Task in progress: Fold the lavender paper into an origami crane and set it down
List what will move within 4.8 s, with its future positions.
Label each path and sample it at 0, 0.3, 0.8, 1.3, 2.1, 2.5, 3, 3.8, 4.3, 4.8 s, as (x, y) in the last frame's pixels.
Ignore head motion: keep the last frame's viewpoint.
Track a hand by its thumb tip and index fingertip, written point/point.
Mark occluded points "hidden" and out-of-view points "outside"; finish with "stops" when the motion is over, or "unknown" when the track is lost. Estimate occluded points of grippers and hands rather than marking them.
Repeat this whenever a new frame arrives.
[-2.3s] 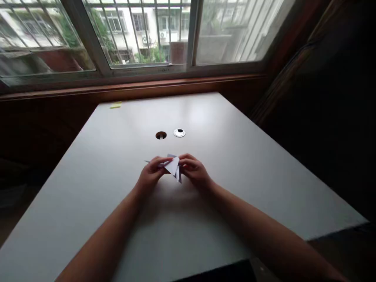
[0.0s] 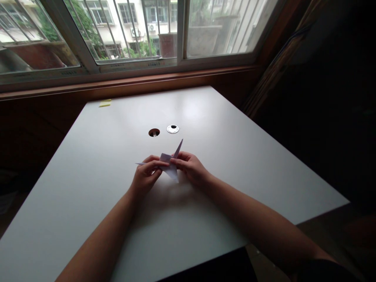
lavender origami paper crane: (170, 166) (170, 164) (169, 160) (167, 166) (168, 168) (168, 168) (169, 166) (168, 171) (163, 162) (164, 164)
left hand: (163, 169)/(168, 165) (162, 167)/(166, 159) (163, 163)/(158, 159) (164, 165)/(163, 172) (165, 166)/(164, 171) (165, 166)/(164, 170) (163, 171)/(164, 167) (165, 171)/(164, 171) (158, 160)/(149, 147) (160, 162)/(134, 143)
right hand: (172, 161)/(171, 160) (174, 158)/(173, 157) (175, 156)/(174, 155) (171, 164)/(172, 165) (168, 168)/(174, 170) (169, 167)/(174, 170) (173, 168)/(170, 166) (171, 171)/(171, 170) (175, 163)/(179, 151) (171, 167)/(166, 160)

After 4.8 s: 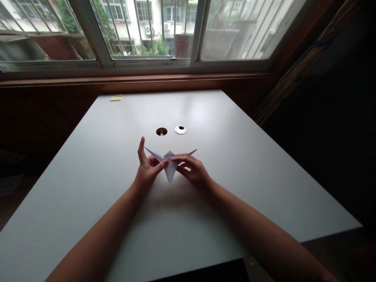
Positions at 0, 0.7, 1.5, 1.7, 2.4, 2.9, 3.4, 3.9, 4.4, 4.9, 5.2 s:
left hand: (167, 162)/(142, 140) (168, 169)/(170, 162) (168, 169)/(170, 164) (169, 169)/(169, 166) (169, 166)/(165, 164) (169, 164)/(164, 159) (170, 164)/(152, 141) (170, 163)/(142, 140) (170, 166)/(168, 156) (167, 166)/(168, 162) (167, 169)/(169, 164)
right hand: (177, 168)/(173, 161) (180, 166)/(178, 162) (179, 165)/(180, 164) (179, 164)/(179, 165) (178, 163)/(182, 161) (179, 161)/(185, 153) (178, 161)/(200, 138) (179, 161)/(186, 145) (178, 162)/(185, 155) (177, 167)/(179, 158) (178, 170)/(175, 163)

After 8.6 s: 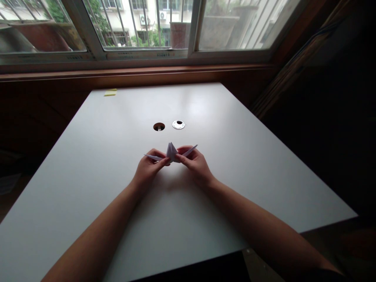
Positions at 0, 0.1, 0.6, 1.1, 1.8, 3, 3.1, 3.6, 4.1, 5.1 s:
right hand: (177, 157)/(179, 151) (177, 157)/(177, 152) (176, 157)/(175, 152) (176, 159)/(174, 152) (175, 159)/(174, 151) (175, 158)/(174, 157) (175, 158)/(174, 157) (176, 157)/(174, 156) (177, 154)/(175, 153) (178, 153)/(176, 152)

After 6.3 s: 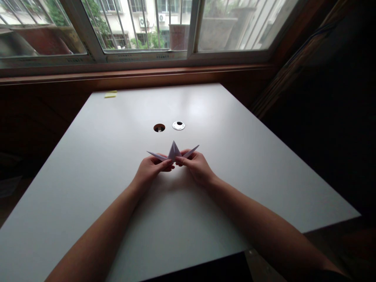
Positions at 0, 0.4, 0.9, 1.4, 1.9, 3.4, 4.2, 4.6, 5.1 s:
lavender origami paper crane: (174, 153) (172, 153) (172, 153) (171, 152) (173, 152) (167, 150) stops
left hand: (173, 160)/(172, 161) (173, 160)/(170, 162) (173, 161)/(170, 163) (171, 159)/(169, 162) (170, 160)/(170, 162) (167, 157)/(165, 160) (166, 157)/(166, 156) (168, 159)/(162, 147) (166, 158)/(163, 150)
right hand: (177, 158)/(177, 158) (177, 156)/(177, 155) (177, 157)/(177, 154) (178, 157)/(178, 152) (179, 156)/(181, 151) (177, 157)/(176, 157) (177, 159)/(176, 160) (178, 158)/(177, 159) (177, 162)/(173, 163)

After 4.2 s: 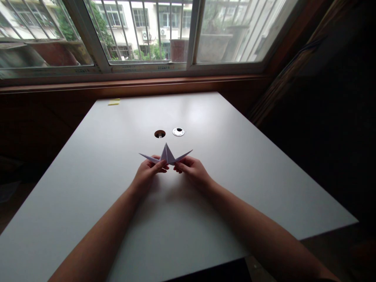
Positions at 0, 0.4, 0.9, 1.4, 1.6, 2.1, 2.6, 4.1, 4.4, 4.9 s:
lavender origami paper crane: (167, 156) (166, 155) (164, 155) (165, 154) (165, 153) (166, 154) (169, 158) (171, 166) (173, 167) (170, 164)
left hand: (165, 161)/(165, 161) (167, 164)/(162, 153) (166, 163)/(163, 155) (161, 158)/(159, 150) (164, 161)/(161, 155) (163, 161)/(163, 156) (163, 163)/(144, 149) (168, 169)/(173, 166) stops

